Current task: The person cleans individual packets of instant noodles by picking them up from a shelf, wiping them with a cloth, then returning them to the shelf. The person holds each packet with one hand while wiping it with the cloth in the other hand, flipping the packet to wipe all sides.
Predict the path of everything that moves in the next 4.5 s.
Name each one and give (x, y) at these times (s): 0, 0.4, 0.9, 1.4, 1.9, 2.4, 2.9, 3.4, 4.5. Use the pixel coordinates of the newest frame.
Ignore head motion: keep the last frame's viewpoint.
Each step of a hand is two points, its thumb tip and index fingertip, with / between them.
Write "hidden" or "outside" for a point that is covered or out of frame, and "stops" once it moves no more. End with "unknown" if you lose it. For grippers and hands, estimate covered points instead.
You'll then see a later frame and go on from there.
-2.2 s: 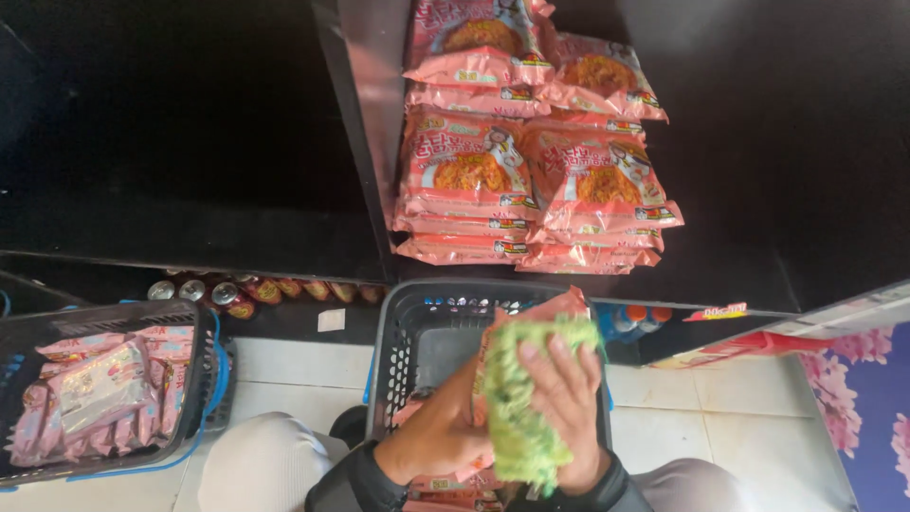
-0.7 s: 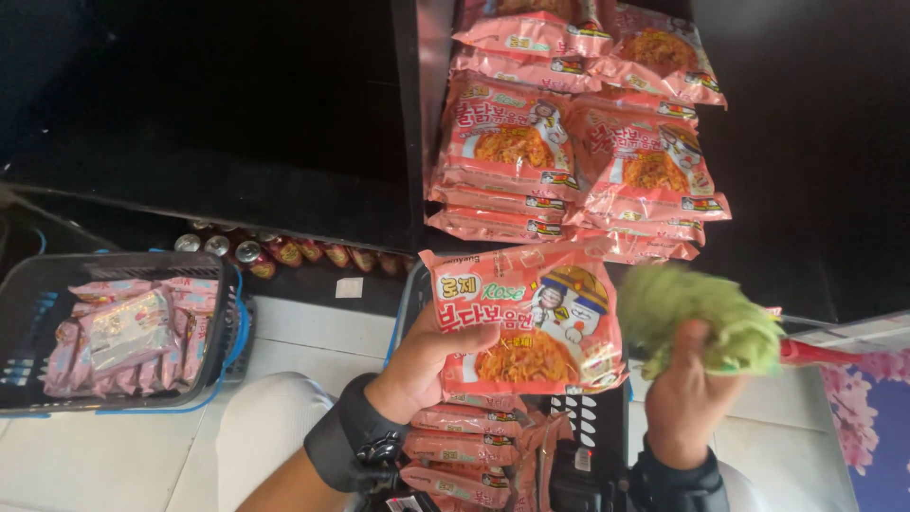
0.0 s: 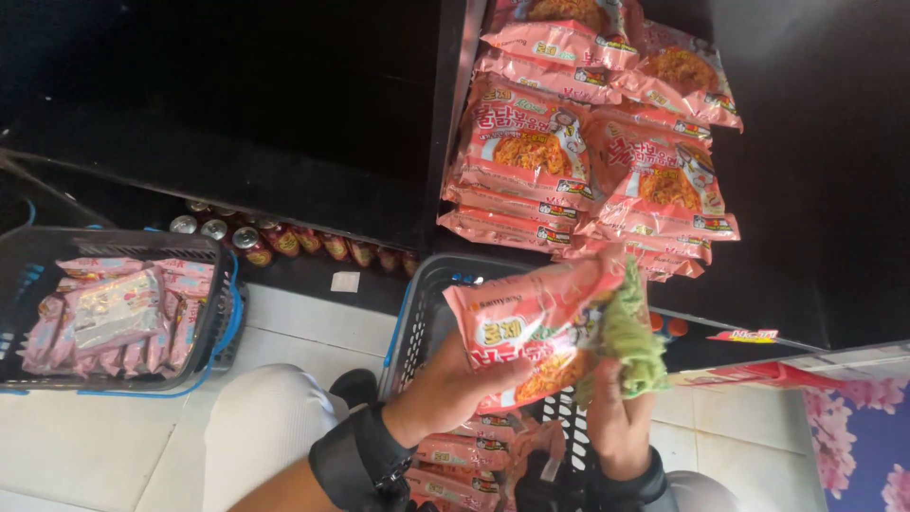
green cloth: (630, 338) (553, 411) (575, 388) (648, 346) (542, 400) (587, 386) (612, 381) (611, 348) (516, 345)
pink instant noodle packet: (537, 330) (583, 339) (524, 393) (544, 342) (520, 310) (527, 334) (550, 352) (525, 336) (482, 260)
left hand: (522, 360)/(530, 297) (554, 414)/(574, 330) (523, 414)/(550, 365) (535, 374)/(544, 312) (497, 335)/(494, 264) (527, 378)/(529, 306) (545, 392)/(537, 355) (527, 372)/(507, 329) (459, 277)/(479, 256)
right hand: (598, 374)/(636, 280) (524, 419)/(550, 393) (536, 400)/(558, 357) (658, 364)/(641, 320) (544, 378)/(544, 346) (570, 377)/(585, 351) (615, 409)/(620, 337) (644, 358)/(597, 309) (504, 396)/(505, 351)

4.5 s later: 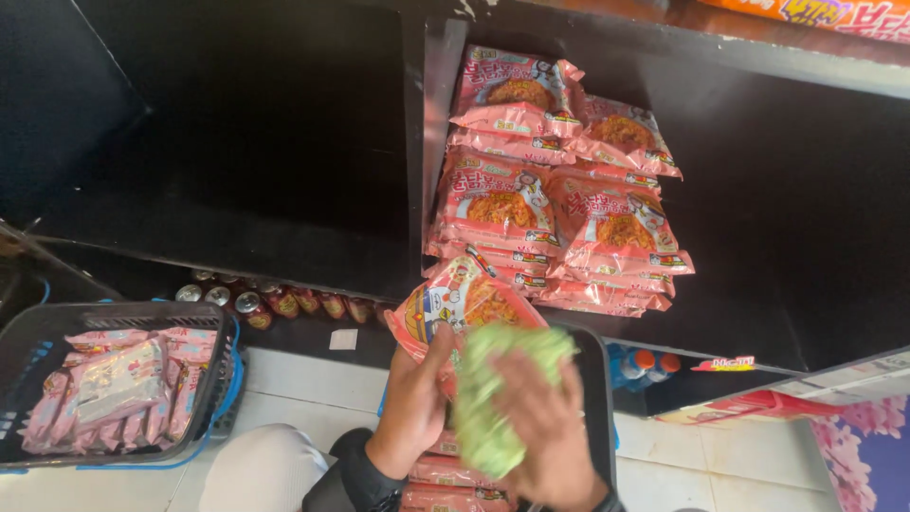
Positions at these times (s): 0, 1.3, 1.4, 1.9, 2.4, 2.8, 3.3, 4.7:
green cloth: (500, 391) (498, 415) (488, 419) (549, 397) (553, 397) (631, 409) (517, 411) (581, 414)
pink instant noodle packet: (462, 313) (513, 347) (522, 352) (503, 421) (468, 375) (537, 334) (483, 373) (532, 338)
left hand: (441, 329)/(460, 310) (448, 368)/(508, 368) (479, 405)/(517, 363) (492, 386)/(531, 379) (384, 350)/(431, 336) (411, 322)/(448, 307) (472, 398)/(461, 338) (446, 350)/(465, 310)
right hand: (493, 442)/(490, 397) (498, 426)/(512, 397) (489, 439)/(494, 419) (531, 421)/(543, 379) (544, 401)/(548, 370) (545, 406)/(579, 348) (492, 454)/(520, 404) (531, 410)/(555, 363)

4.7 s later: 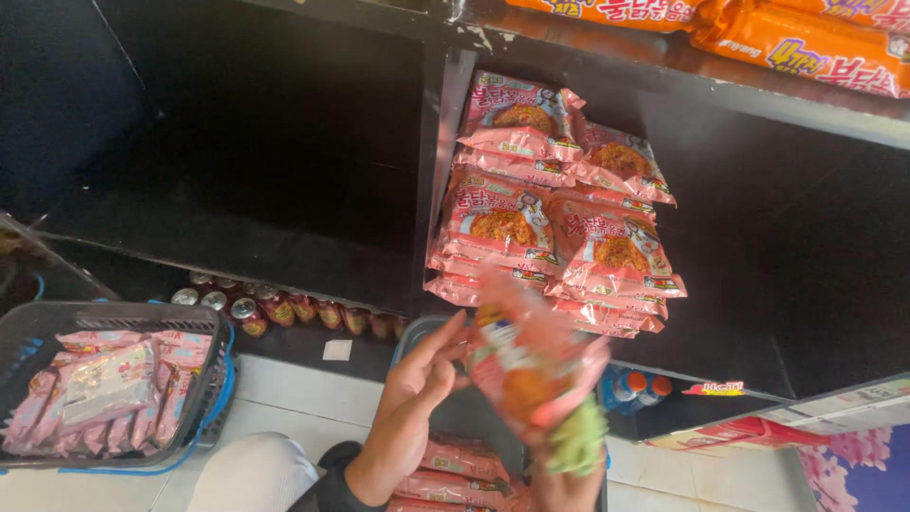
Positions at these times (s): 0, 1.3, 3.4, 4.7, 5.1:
green cloth: (576, 434) (642, 377) (770, 187) (682, 186) (661, 172)
pink instant noodle packet: (529, 356) (551, 352) (676, 165) (613, 161) (606, 162)
left hand: (446, 365)/(464, 325) (471, 368)/(482, 315) (515, 489)/(535, 462) (524, 498)/(525, 457) (525, 495)/(523, 453)
right hand: (526, 428)/(551, 382) (644, 366)/(640, 338) (816, 123)/(791, 108) (705, 161)/(694, 142) (674, 144)/(675, 134)

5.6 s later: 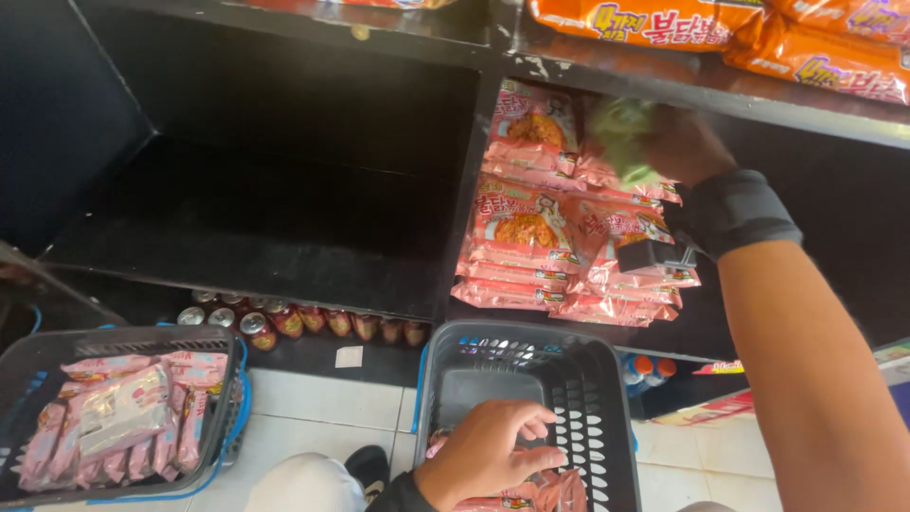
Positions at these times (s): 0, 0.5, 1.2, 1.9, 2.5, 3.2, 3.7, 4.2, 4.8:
green cloth: (626, 138) (672, 157) (567, 433) (559, 393) (509, 454) (569, 368) (569, 376) (571, 378) (525, 436)
pink instant noodle packet: hidden hidden (509, 464) (567, 345) (529, 376) (534, 413) (499, 396) (488, 396) (493, 383)
left hand: (561, 462)/(551, 421) (550, 443)/(541, 415) (502, 474)/(493, 447) (500, 327)/(541, 327) (477, 361)/(537, 371) (503, 363)/(548, 342) (466, 365)/(499, 357) (456, 360)/(493, 350) (465, 360)/(501, 352)
right hand: (635, 149)/(621, 124) (688, 147)/(685, 122) (574, 425)/(565, 415) (567, 463)/(571, 401) outside/(511, 462) (556, 417)/(559, 367) (562, 439)/(547, 387) (561, 439)/(558, 385) (536, 482)/(519, 448)

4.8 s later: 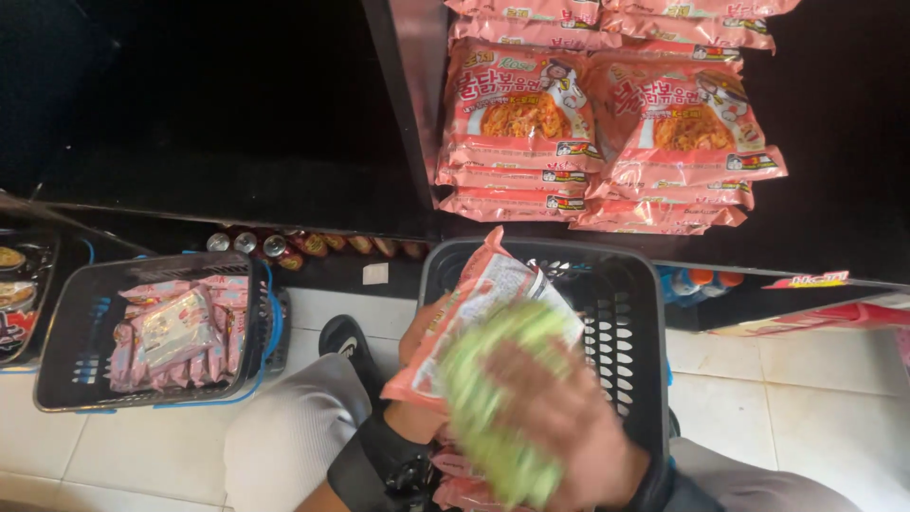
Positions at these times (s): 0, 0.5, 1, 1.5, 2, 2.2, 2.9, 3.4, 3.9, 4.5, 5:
green cloth: (505, 395) (569, 362) (546, 365) (604, 315) (755, 347) (540, 410) (528, 417) (541, 414) (596, 382) (507, 420) (508, 422)
pink instant noodle packet: (481, 327) (487, 367) (495, 404) (503, 374) (601, 296) (545, 317) (511, 322) (486, 328) (485, 344) (504, 350) (528, 347)
left hand: (446, 302)/(493, 290) (474, 328)/(509, 323) (495, 338)/(529, 336) (486, 332)/(518, 341) (461, 300)/(523, 315) (466, 297)/(549, 298) (444, 298)/(502, 287) (408, 280)/(481, 262) (425, 282)/(486, 274) (467, 319)/(511, 322) (494, 324)/(540, 333)
right hand: (515, 447)/(495, 410) (557, 415)/(561, 370) (525, 411)/(541, 341) (579, 341)/(575, 297) (637, 352)/(673, 283) (569, 437)/(570, 393) (534, 489)/(523, 465) (560, 452)/(543, 432) (571, 431)/(557, 418) (522, 438)/(512, 423) (512, 455)/(499, 415)

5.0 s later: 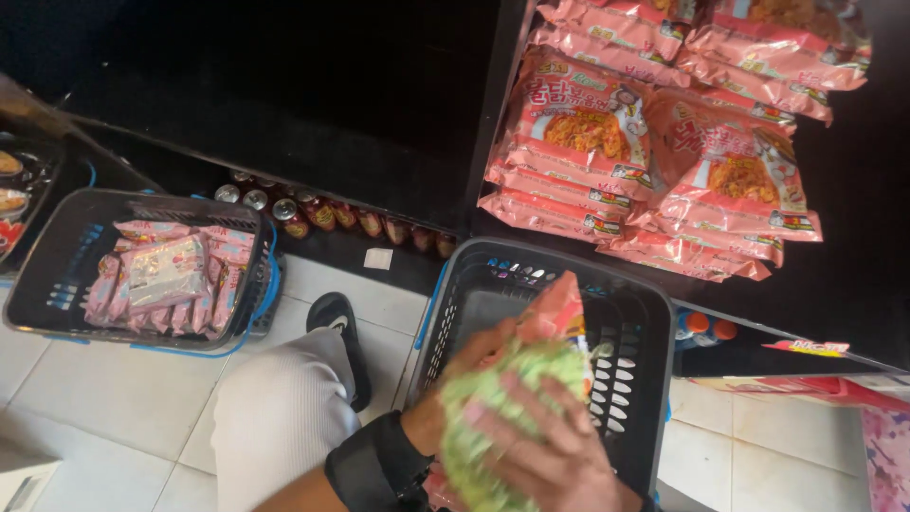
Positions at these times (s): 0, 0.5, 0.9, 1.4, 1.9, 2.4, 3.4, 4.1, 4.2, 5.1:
green cloth: (509, 420) (495, 432) (552, 365) (626, 368) (616, 321) (528, 394) (572, 406) (578, 329) (583, 321) (646, 324)
pink instant noodle packet: (537, 348) (552, 379) (496, 359) (528, 390) (518, 379) (459, 291) (501, 338) (517, 386) (524, 376) (525, 383)
left hand: (506, 320)/(550, 336) (509, 347)/(551, 372) (490, 324)/(530, 327) (517, 361)/(550, 347) (498, 348)/(546, 340) (417, 280)/(444, 263) (466, 311)/(513, 301) (509, 336)/(538, 352) (503, 331)/(530, 345) (491, 353)/(528, 337)
right hand: (508, 452)/(503, 411) (501, 498)/(495, 474) (536, 435)/(553, 378) (617, 437)/(605, 335) (613, 366)/(608, 309) (529, 473)/(519, 416) (614, 365)/(611, 350) (551, 395)/(553, 328) (558, 376)/(562, 317) (581, 403)/(576, 346)

